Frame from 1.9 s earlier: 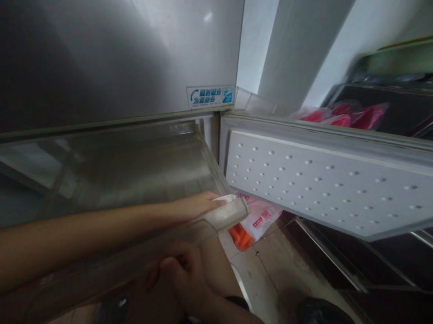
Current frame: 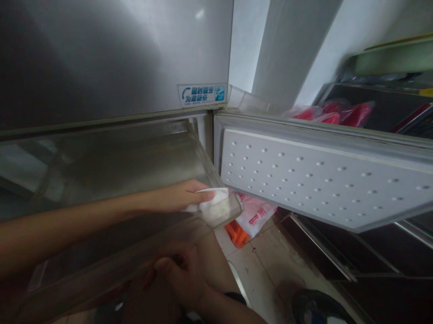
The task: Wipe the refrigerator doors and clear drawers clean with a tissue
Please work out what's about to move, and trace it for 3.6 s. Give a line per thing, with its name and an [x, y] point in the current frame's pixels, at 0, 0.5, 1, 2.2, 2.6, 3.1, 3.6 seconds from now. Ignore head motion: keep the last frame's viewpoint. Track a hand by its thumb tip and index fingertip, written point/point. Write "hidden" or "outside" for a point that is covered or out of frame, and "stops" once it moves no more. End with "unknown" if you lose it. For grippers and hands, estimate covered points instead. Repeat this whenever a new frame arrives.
white tissue: [215, 202] [213, 208] [216, 201] [208, 204] [202, 206] [202, 210] [200, 211]
left hand: [219, 197]/[209, 213] [211, 207]/[198, 218] [213, 199]/[206, 209] [208, 206]/[200, 220] [201, 210]/[195, 227] [206, 214]/[194, 231] [198, 212]/[192, 235]
right hand: [154, 262]/[153, 292] [154, 262]/[153, 285] [154, 259]/[149, 296] [154, 262]/[149, 286] [154, 262]/[147, 288] [154, 259]/[142, 289] [159, 258]/[147, 285]

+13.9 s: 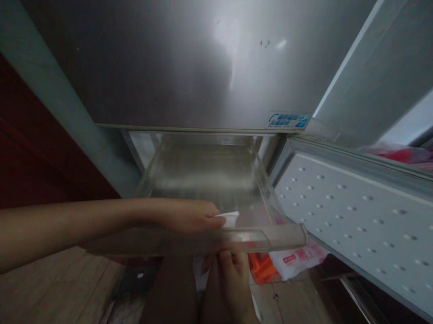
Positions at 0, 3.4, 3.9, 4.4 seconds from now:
white tissue: [229, 220] hidden [157, 225] [140, 221]

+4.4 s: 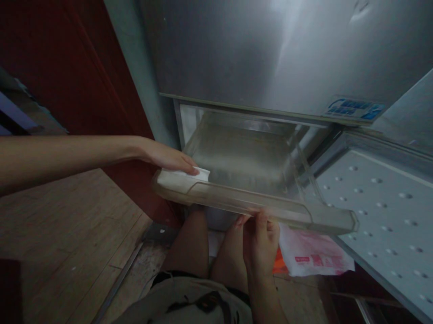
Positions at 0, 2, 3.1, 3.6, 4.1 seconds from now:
left hand: [200, 178]/[198, 186] [197, 172]/[200, 178] [194, 175]/[192, 180] unknown

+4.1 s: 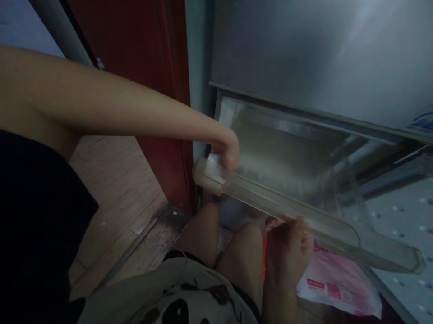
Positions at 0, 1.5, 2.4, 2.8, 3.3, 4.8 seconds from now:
white tissue: [214, 167] [212, 163] [213, 164] [214, 165] [216, 167] [229, 168]
left hand: [231, 176]/[231, 175] [224, 181]/[217, 185] [229, 176]/[218, 184] [229, 184]/[217, 190] [230, 181]/[222, 193] [238, 157]/[232, 163]

